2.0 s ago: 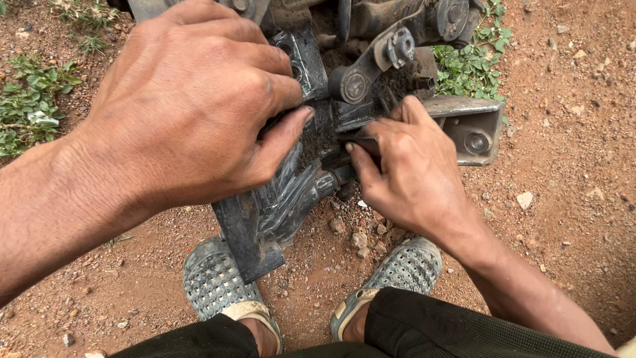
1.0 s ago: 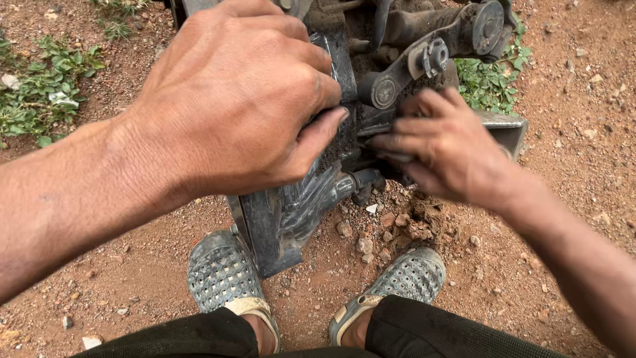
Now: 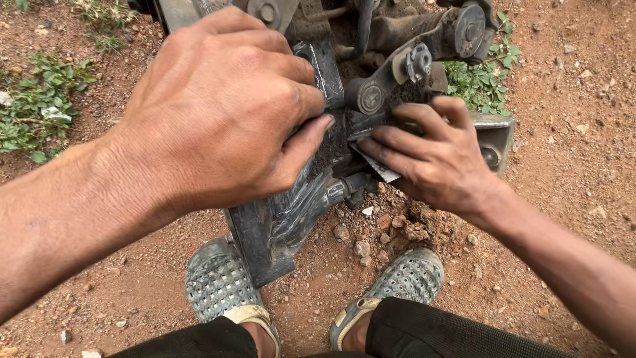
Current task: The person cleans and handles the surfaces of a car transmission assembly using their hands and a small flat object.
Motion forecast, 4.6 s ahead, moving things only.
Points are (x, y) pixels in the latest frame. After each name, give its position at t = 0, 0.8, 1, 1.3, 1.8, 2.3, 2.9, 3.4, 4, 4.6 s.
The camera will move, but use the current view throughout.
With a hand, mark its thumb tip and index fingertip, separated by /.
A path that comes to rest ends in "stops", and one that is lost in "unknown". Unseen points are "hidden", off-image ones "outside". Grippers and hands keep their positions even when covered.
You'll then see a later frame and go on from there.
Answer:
small flat metal scraper blade: (378, 164) (374, 158) (370, 151) (371, 151) (373, 152) (365, 150) (358, 154) (378, 149) (405, 142) (397, 149)
left hand: (318, 123)/(303, 100) (312, 125)/(295, 105) (317, 125)/(291, 108) (314, 124)/(290, 107) (314, 123)/(296, 106) (314, 128)/(287, 105) (312, 125)/(290, 108) (307, 123)/(278, 112) (307, 122)/(281, 119) (314, 132)/(285, 130)
right hand: (381, 152)/(360, 143) (391, 169)/(385, 147) (370, 156)/(368, 141) (387, 162)/(380, 144) (377, 148)/(374, 133) (377, 162)/(370, 147) (365, 172)/(360, 158) (362, 155)/(359, 144) (394, 158)/(399, 142) (386, 151)/(393, 136)

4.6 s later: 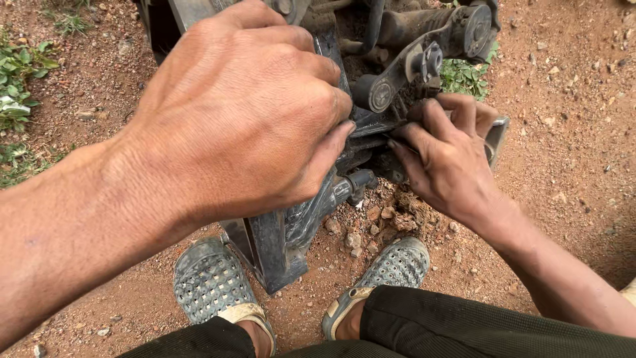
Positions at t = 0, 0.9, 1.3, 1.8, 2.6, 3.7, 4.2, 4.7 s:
small flat metal scraper blade: (399, 141) (479, 116) (419, 109) (420, 107) hidden hidden hidden hidden
left hand: (333, 127)/(299, 125) (336, 123)/(298, 125) (339, 129)/(308, 121) (343, 132)/(311, 123) (343, 123)/(302, 122) (340, 130)/(307, 119) (337, 125)/(312, 114) (339, 122)/(313, 113)
right hand: (390, 144)/(395, 129) (471, 119)/(477, 104) (418, 115)/(426, 99) (432, 124)/(419, 95) (433, 126)/(426, 105) (433, 118)/(418, 90) (422, 97)/(429, 92) (427, 104)/(430, 99)

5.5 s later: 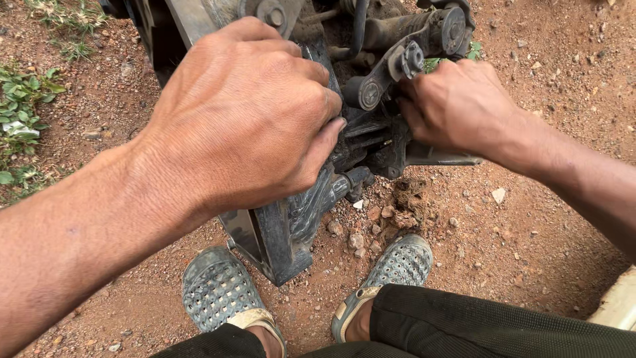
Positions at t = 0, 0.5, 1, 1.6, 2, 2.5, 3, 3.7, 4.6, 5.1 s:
dirty metal car transmission assembly: (310, 87) (312, 85) (311, 81) (318, 85) (354, 115) (384, 94) outside outside outside outside
small flat metal scraper blade: hidden hidden hidden (439, 110) (564, 135) (492, 142) (382, 62) (367, 108) (370, 106) (382, 82)
left hand: (323, 126)/(296, 121) (326, 123)/(298, 117) (314, 140)/(290, 93) (322, 124)/(318, 112) (489, 204)/(473, 189) (444, 33)/outside outside outside outside outside
right hand: (410, 95)/(432, 108) (387, 110)/(398, 117) (403, 85)/(411, 98) (428, 121)/(430, 122) (567, 141)/(558, 134) (506, 170)/(499, 144) (395, 117)/(392, 83) (393, 148)/(378, 111) (389, 125)/(383, 101) (391, 112)/(387, 82)

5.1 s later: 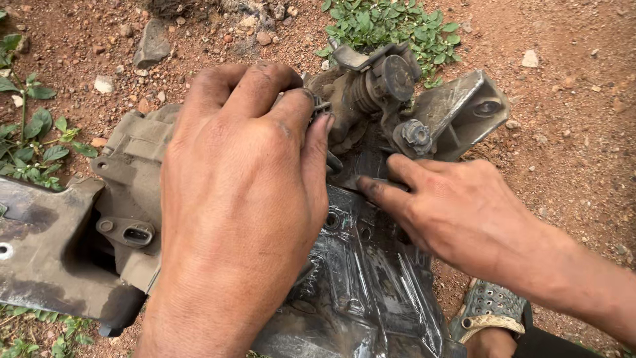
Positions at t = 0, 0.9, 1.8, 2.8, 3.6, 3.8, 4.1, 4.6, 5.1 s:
dirty metal car transmission assembly: (300, 207) (318, 187) (348, 175) (330, 164) (312, 168) (302, 181) (290, 204) (279, 208) (266, 209)
small flat metal scraper blade: (360, 185) (373, 181) (382, 198) (354, 180) (353, 177) (351, 167) (353, 183) (347, 172) (344, 159)
left hand: (319, 125)/(307, 103) (327, 112)/(316, 98) (333, 127)/(323, 101) (328, 116)/(320, 92) (316, 119)/(312, 92) (311, 116)/(300, 104) (307, 122)/(289, 125) (292, 126)/(282, 133) (284, 121)/(276, 125)
right hand: (391, 209)/(363, 178) (376, 209)/(365, 179) (378, 218)/(357, 179) (390, 205)/(373, 187) (385, 197)/(363, 181) (394, 188)/(372, 166) (369, 184)/(359, 172) (351, 175)/(341, 156) (355, 164)/(346, 155)

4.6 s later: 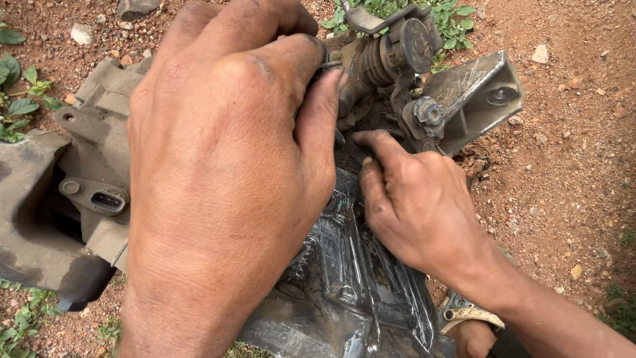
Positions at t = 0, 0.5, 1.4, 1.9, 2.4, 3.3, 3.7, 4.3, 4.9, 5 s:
dirty metal car transmission assembly: (296, 184) (282, 183) (296, 191) (285, 203) (278, 221) (268, 223) (261, 224) stops
small flat metal scraper blade: (362, 154) (358, 140) (372, 187) (364, 184) (342, 180) (361, 184) (364, 188) (349, 180) stops
left hand: (323, 83)/(309, 90) (316, 73)/(304, 78) (338, 77)/(316, 81) (331, 87)/(316, 76) (336, 90)/(312, 86) (329, 92)/(306, 83) (322, 84)/(295, 84) (320, 99)/(286, 98) (326, 95)/(295, 88) (319, 100)/(295, 95)
right hand: (367, 157)/(356, 136) (371, 145)/(360, 135) (394, 193)/(359, 172) (367, 215)/(362, 180) (345, 205)/(345, 177) (366, 209)/(345, 179) (360, 208)/(365, 187) (353, 204)/(353, 186) (341, 200)/(325, 181) (344, 211)/(330, 187)

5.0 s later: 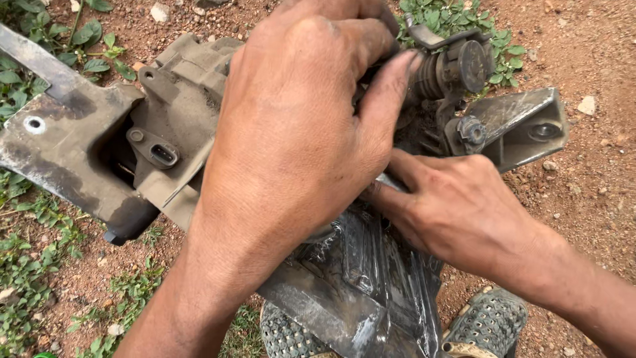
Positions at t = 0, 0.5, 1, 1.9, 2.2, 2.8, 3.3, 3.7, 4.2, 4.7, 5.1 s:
dirty metal car transmission assembly: (320, 175) (316, 177) (311, 172) (322, 174) (329, 176) (402, 164) (368, 169) (369, 162) (369, 162) (372, 168) (371, 179)
small flat metal scraper blade: (390, 182) (391, 189) hidden hidden hidden (604, 146) (481, 198) outside (524, 219) (481, 293) hidden
left hand: (408, 68)/(385, 63) (410, 65)/(384, 62) (409, 61)/(377, 55) (414, 52)/(398, 40) (419, 49)/(402, 40) (410, 98)/outside (364, 131)/(320, 44) (321, 182)/(240, 95) (130, 122)/(60, 80) outside/(40, 43) (13, 54)/(106, 80)
right hand: (378, 207)/(369, 183) (375, 197)/(371, 166) (360, 196)/(370, 191) (367, 189)/(371, 168) (359, 171)/(360, 147) (629, 158)/(614, 161) (466, 209)/(467, 189) outside (571, 249)/(549, 211) (504, 265)/(490, 229) (561, 120)/(548, 91)

